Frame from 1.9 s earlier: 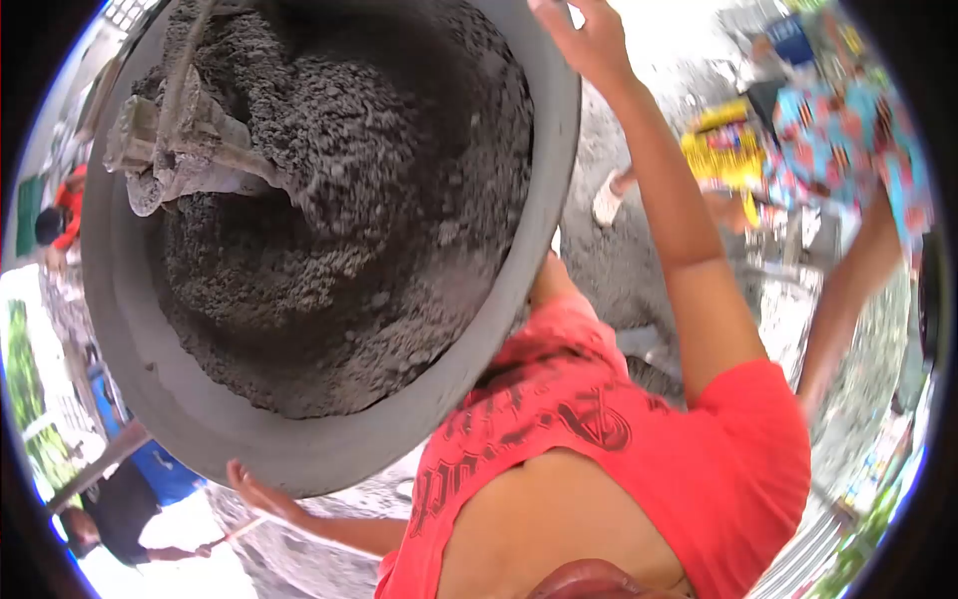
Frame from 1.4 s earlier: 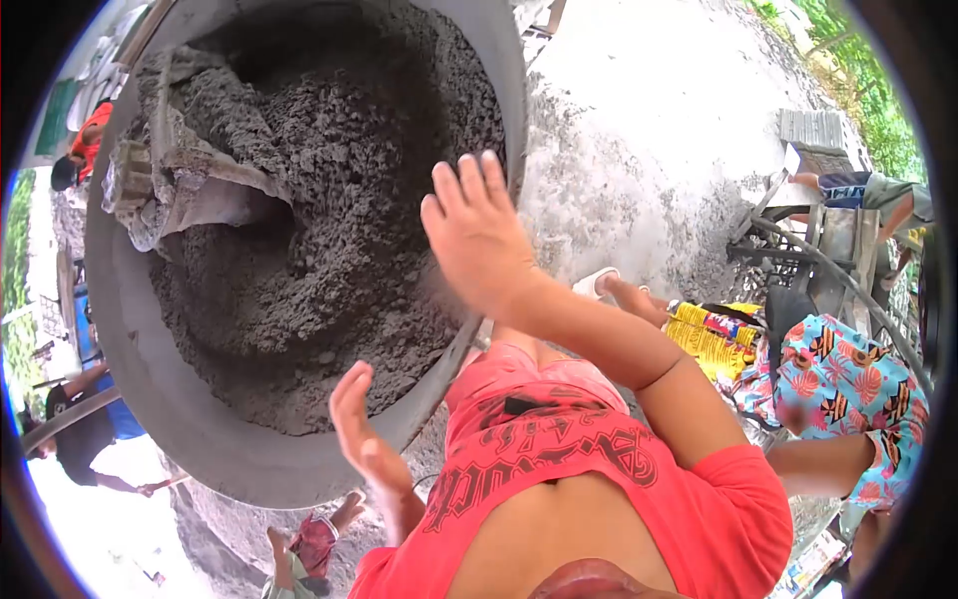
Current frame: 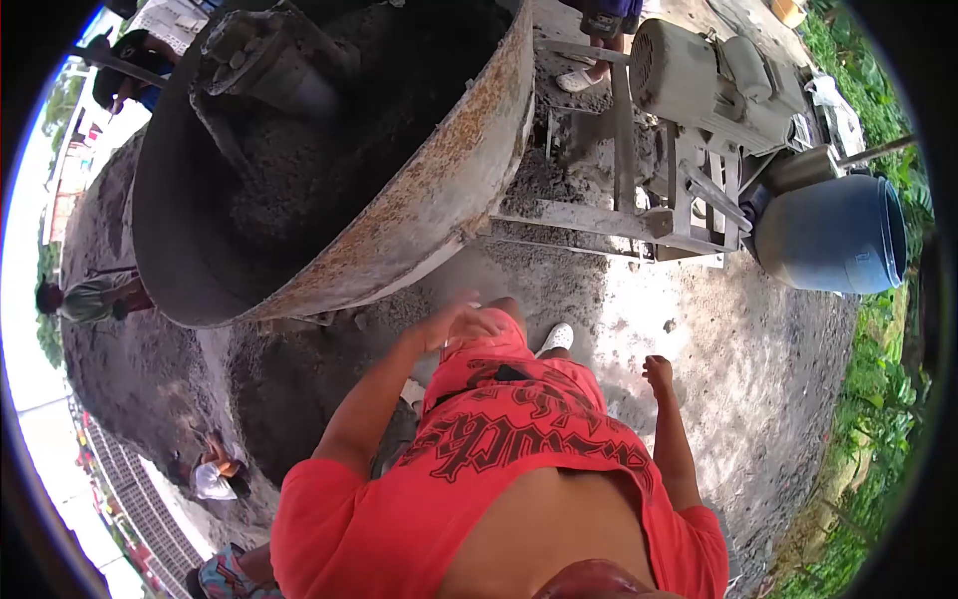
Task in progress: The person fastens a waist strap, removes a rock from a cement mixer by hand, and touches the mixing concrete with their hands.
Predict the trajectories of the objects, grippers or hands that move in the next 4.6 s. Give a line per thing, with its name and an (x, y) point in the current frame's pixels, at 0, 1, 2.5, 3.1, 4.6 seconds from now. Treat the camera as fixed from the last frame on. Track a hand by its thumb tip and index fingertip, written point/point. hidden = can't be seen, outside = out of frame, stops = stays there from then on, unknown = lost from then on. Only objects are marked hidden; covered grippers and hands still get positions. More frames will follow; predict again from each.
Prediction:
left hand: (471, 291)/(496, 321) (504, 306)/(492, 317) (481, 317)/(487, 328) (277, 224)/(272, 209) (275, 235)/(268, 234)
right hand: (648, 357)/(643, 364) (539, 298)/(547, 303) (525, 98)/(520, 108) (424, 40)/(444, 45) (424, 62)/(435, 61)

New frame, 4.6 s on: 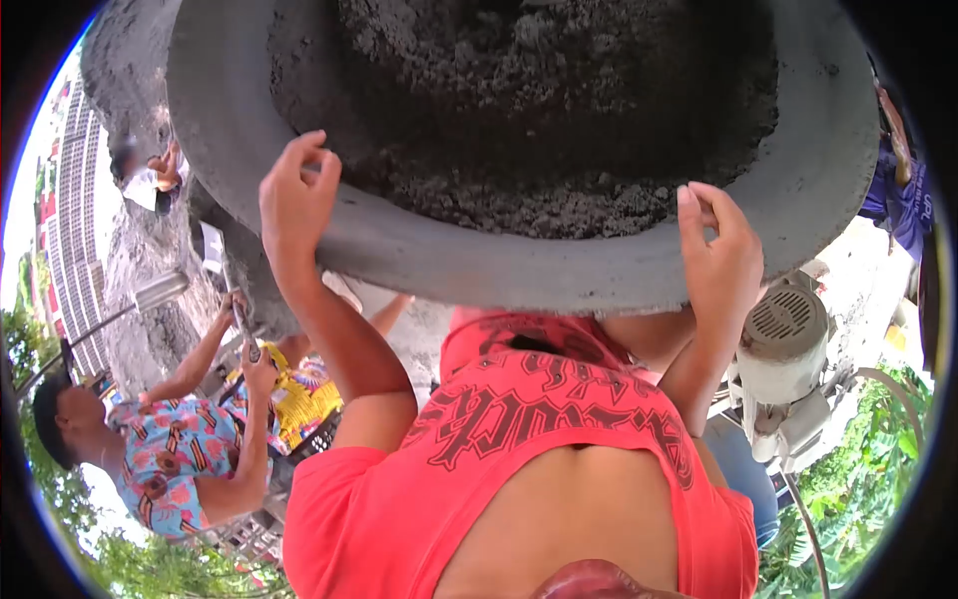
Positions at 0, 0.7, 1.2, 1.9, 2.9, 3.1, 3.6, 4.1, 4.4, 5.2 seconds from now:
left hand: (326, 158)/(320, 139) (409, 231)/(401, 179) (410, 322)/(386, 273) (458, 220)/(463, 200) (495, 219)/(493, 196) (493, 200)/(494, 178) (459, 184)/(469, 167) (460, 206)/(474, 186) (465, 212)/(476, 192) (431, 192)/(446, 172)
right hand: (689, 196)/(696, 198) (750, 201)/(744, 178) (781, 277)/(791, 255) (673, 209)/(681, 211) (627, 556)/(625, 561) (607, 550)/(614, 541) outside outside outside/(589, 594) (593, 583)/(590, 554)

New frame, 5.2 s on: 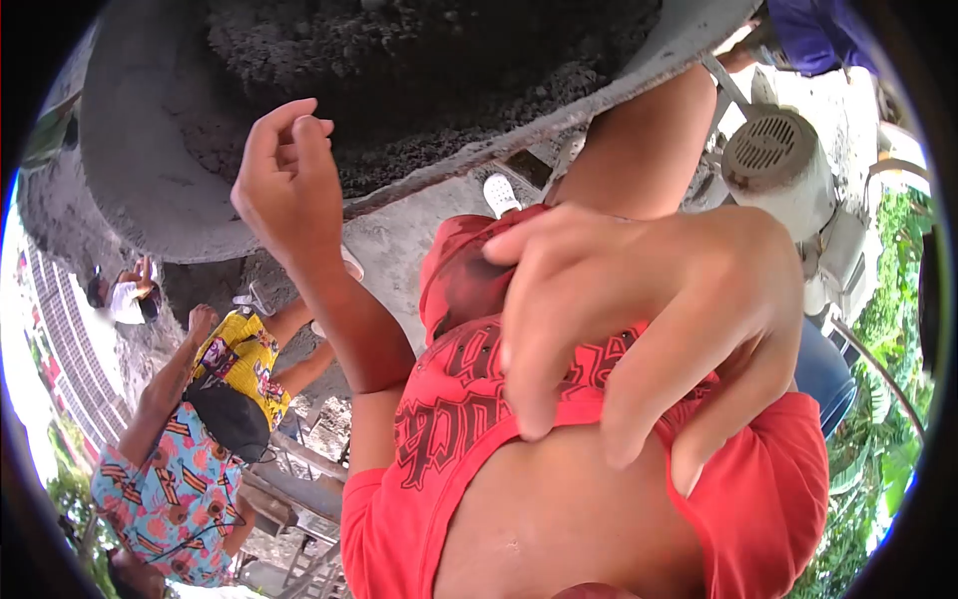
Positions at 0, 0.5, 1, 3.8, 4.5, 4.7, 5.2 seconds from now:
left hand: (299, 121)/(310, 102) (339, 112)/(340, 95) (280, 28)/(271, 22) unknown
right hand: (655, 498)/(634, 451) outside outside unknown

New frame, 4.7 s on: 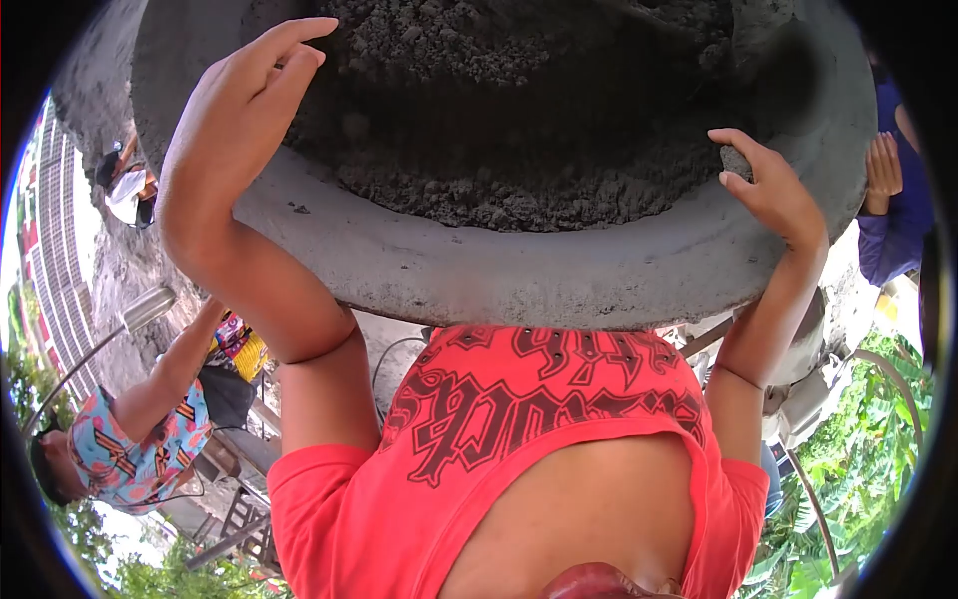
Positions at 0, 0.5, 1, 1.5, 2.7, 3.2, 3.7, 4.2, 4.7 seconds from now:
left hand: (294, 54)/(322, 24) (278, 66)/(291, 47) (298, 77)/(306, 70) (291, 71)/(300, 70) (294, 66)/(303, 65) (271, 72)/(274, 77) (195, 37)/(209, 34) (190, 44)/(199, 43) outside
right hand: (727, 176)/(715, 135) (607, 184)/(560, 153) (574, 188)/(521, 160) (581, 188)/(539, 163) (619, 178)/(589, 154) (617, 182)/(590, 160) (619, 185)/(589, 174) (611, 211)/(581, 198) (614, 232)/(595, 223)

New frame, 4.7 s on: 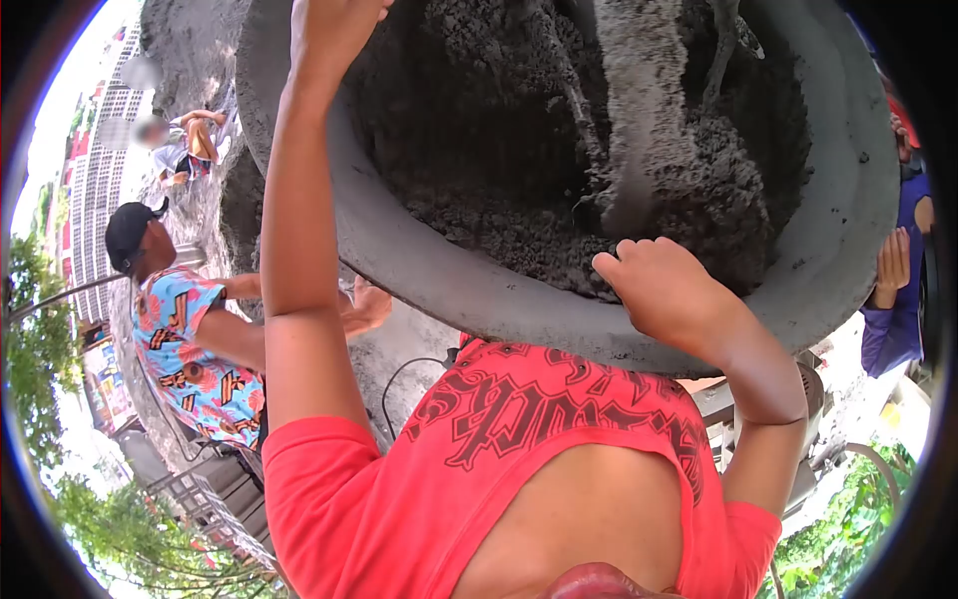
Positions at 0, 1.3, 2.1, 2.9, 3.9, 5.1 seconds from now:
grey cement-coated rock: hidden hidden (598, 182) hidden hidden (407, 71)
left hand: outside (559, 149)/(566, 125) (586, 133)/(613, 172) (558, 108)/(516, 132) (520, 55)/(497, 74) (445, 10)/(455, 65)
right hand: (637, 291)/(623, 280) (640, 220)/(622, 189) (589, 192)/(598, 146) (646, 119)/(630, 161) outside outside

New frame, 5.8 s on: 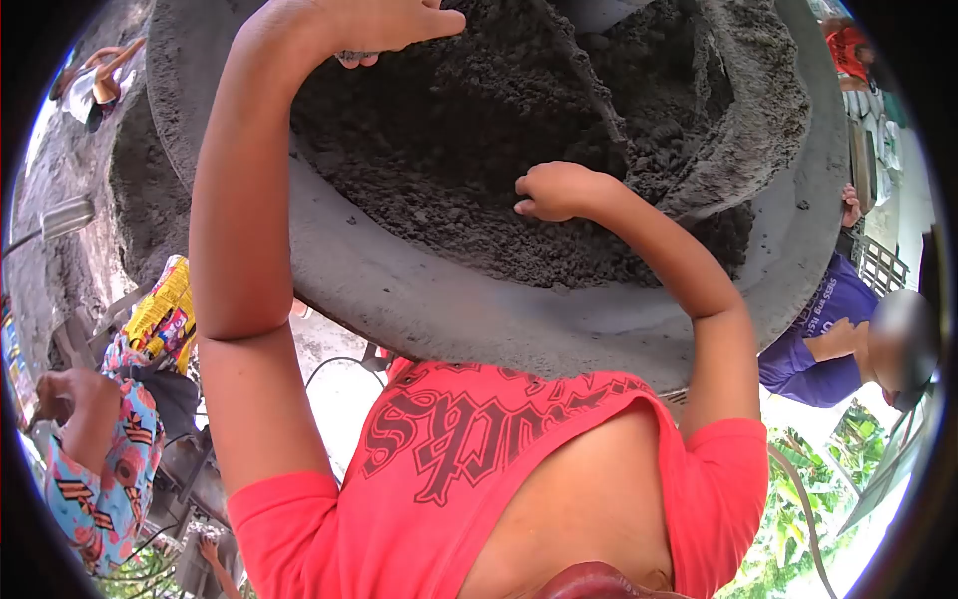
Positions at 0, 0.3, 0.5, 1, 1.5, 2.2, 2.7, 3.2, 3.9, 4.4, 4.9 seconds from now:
small rounded grey rock: hidden hidden hidden hidden hidden hidden hidden hidden outside (655, 186) (614, 333)
left hand: (450, 22)/(399, 37) (478, 68)/(435, 72) (483, 75)/(440, 78) outside/(347, 11) outside outside outside outside outside (600, 302)/(565, 290) (582, 345)/(540, 321)
right hand: (518, 209)/(527, 197) (503, 182)/(506, 178) (493, 188)/(496, 185) (445, 209)/(446, 209) (466, 216)/(466, 215) (460, 202)/(459, 198) (459, 213)/(458, 209) (455, 236)/(455, 232) outside (653, 192)/(655, 168) (607, 336)/(602, 301)

